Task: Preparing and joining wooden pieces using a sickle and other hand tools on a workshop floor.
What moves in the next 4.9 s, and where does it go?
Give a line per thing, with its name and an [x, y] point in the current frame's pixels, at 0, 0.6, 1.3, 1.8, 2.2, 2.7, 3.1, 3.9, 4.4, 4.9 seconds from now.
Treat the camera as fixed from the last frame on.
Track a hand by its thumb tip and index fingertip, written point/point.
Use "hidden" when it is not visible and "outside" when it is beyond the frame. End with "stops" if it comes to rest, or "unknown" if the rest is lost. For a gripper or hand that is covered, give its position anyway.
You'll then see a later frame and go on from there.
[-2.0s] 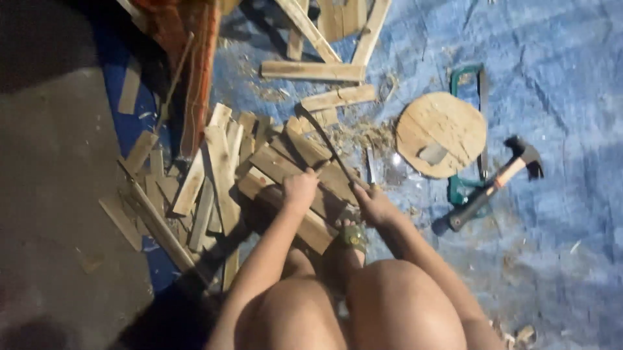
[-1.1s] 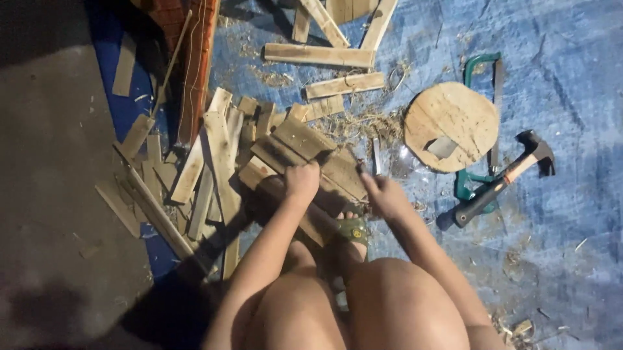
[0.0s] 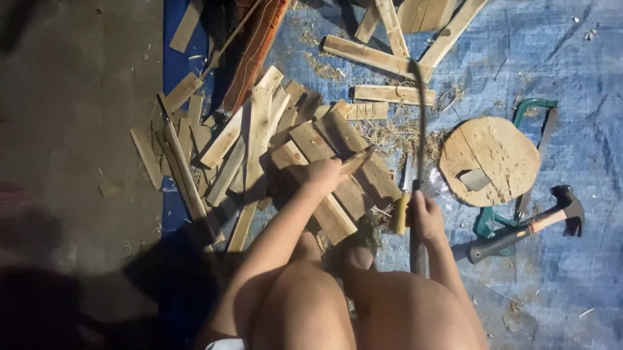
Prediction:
long-handled curved sickle: [419, 180] [429, 183] [413, 191] [410, 186] [407, 190] [423, 205] [432, 215] [444, 228] [444, 228] [433, 217]
short brown wood block: [354, 162] [338, 168] [327, 171] stops
pale greyish wooden slat: [226, 173] [226, 173] [226, 173] [232, 163] [237, 170] [240, 159] [301, 187] [357, 177] [347, 179] [346, 179]
left hand: [345, 177]/[334, 170] [333, 171]/[315, 170] [249, 175]/[248, 176] [216, 201]/[208, 183] [222, 211]/[212, 196] [212, 190]/[212, 193] [276, 210]/[273, 216] [375, 180]/[358, 182] [357, 189]/[339, 176] [351, 193]/[338, 174]
right hand: [417, 190]/[407, 204] [426, 193]/[419, 208] [410, 200]/[423, 215] [408, 201]/[420, 214] [405, 208]/[417, 218] [423, 220]/[435, 224] [425, 229]/[438, 224] [405, 232]/[422, 223] [409, 230]/[425, 219] [425, 230]/[441, 233]

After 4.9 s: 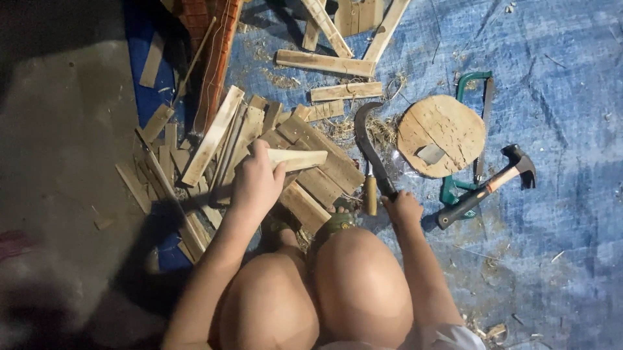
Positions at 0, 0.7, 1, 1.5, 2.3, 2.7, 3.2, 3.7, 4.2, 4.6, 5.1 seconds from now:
long-handled curved sickle: [386, 185] [388, 181] [347, 196] [343, 194] [386, 185] [382, 187] [384, 175] [376, 177] [380, 186] [382, 186] [387, 187]
pale greyish wooden slat: [289, 159] [288, 158] [313, 154] [329, 155] [212, 177] [181, 175] [161, 185] [111, 189] [111, 189] [111, 189] [149, 178]
wide tan wooden plank: [247, 136] [247, 136] [247, 136] [247, 136] [247, 136] [247, 136] [247, 136] [260, 140] [241, 141] [254, 140] [254, 140]
left hand: [282, 166]/[267, 151] [275, 165]/[266, 150] [283, 167]/[270, 151] [281, 172]/[268, 160] [186, 205]/[181, 201] [182, 215]/[186, 213] [205, 228]/[196, 229] [238, 184]/[242, 183] [199, 179]/[205, 182] [253, 200]/[253, 214] [229, 186]/[200, 164]
right hand: [383, 199]/[400, 200] [391, 191]/[385, 201] [351, 204]/[347, 209] [346, 201]/[346, 211] [386, 194]/[388, 206] [383, 197]/[388, 208] [387, 186]/[394, 196] [382, 185]/[382, 200] [383, 190]/[386, 205] [387, 192]/[388, 207] [392, 195]/[394, 210]

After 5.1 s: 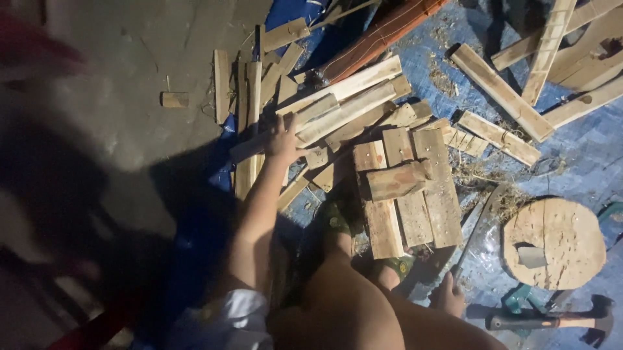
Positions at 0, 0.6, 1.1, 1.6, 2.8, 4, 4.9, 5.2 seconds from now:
long-handled curved sickle: [456, 267] [459, 266] [456, 268] [465, 275] [442, 270] [455, 278] [425, 258] [410, 262]
pale greyish wooden slat: [286, 127] [308, 129] [293, 143] [244, 140] stops
thick pale wooden slat: [346, 113] [342, 107] [309, 128] [299, 162] stops
long thin wooden stick: hidden hidden hidden hidden [417, 136] [469, 182] [411, 198] [415, 217]
left hand: [307, 153]/[296, 112] [303, 166]/[293, 149] [249, 180]/[242, 163] [343, 115]/[345, 113] [434, 135]/[419, 129] [432, 189]/[432, 179] [355, 211]/[349, 209] [377, 224]/[362, 209]
right hand: [450, 274]/[439, 287] [454, 272]/[442, 285] [449, 274]/[443, 288] [457, 282]/[450, 294] [434, 278]/[436, 287] [453, 290]/[437, 295] [426, 278]/[418, 280] [417, 278]/[414, 284]

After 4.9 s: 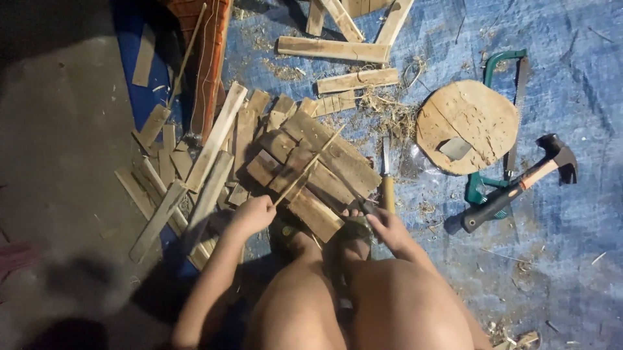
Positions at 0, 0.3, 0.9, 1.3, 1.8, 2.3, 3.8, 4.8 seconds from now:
long-handled curved sickle: [360, 201] [351, 213] [360, 203] [358, 197] [375, 188] [378, 185] [378, 181] [394, 181]
long thin wooden stick: [308, 167] [324, 178] [319, 172] [336, 152] [348, 140] [333, 139] [325, 149] [318, 172]
left hand: [270, 209]/[270, 211] [297, 206]/[281, 203] [312, 208]/[310, 198] [321, 185]/[322, 187] [317, 193]/[315, 198] [303, 200]/[306, 201] [297, 196]/[311, 206] [297, 201]/[306, 214]
right hand: [368, 216]/[370, 221] [360, 222]/[369, 227] [364, 213]/[371, 216] [364, 214]/[373, 207] [387, 198]/[407, 183] [388, 202]/[404, 186] [388, 197]/[401, 182] [401, 195]/[414, 181]

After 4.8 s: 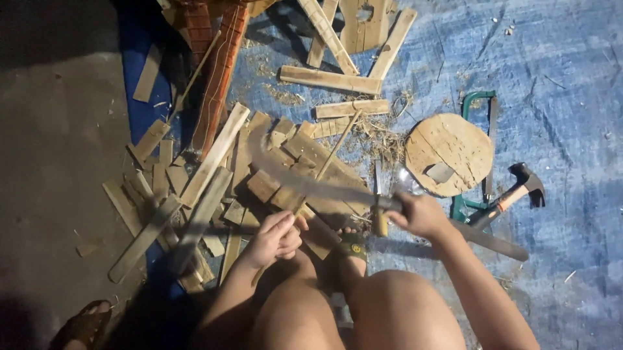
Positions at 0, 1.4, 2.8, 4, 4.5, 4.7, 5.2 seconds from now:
long-handled curved sickle: [378, 201] [372, 214] [373, 205] [395, 179] [376, 202] [396, 180] [397, 181]
right hand: [384, 214]/[395, 201] [378, 226]/[388, 212] [383, 217]/[393, 204] [401, 195]/[410, 185] [387, 213]/[395, 201] [402, 198]/[411, 190] [400, 197]/[411, 189]

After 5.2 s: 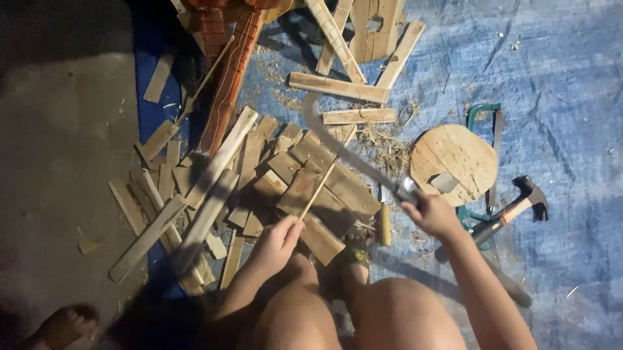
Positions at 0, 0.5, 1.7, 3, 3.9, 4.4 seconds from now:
long-handled curved sickle: [399, 191] [392, 188] [370, 205] [401, 185] [371, 210] [425, 161]
left hand: [300, 227]/[300, 231] [296, 227]/[296, 231] [293, 228]/[292, 228] [288, 232]/[287, 228] [307, 222]/[300, 219] [294, 227]/[287, 223]
right hand: [403, 206]/[413, 200] [395, 204]/[405, 194] [378, 219]/[387, 205] [405, 202]/[412, 211] [380, 223]/[394, 211] [427, 180]/[441, 182]

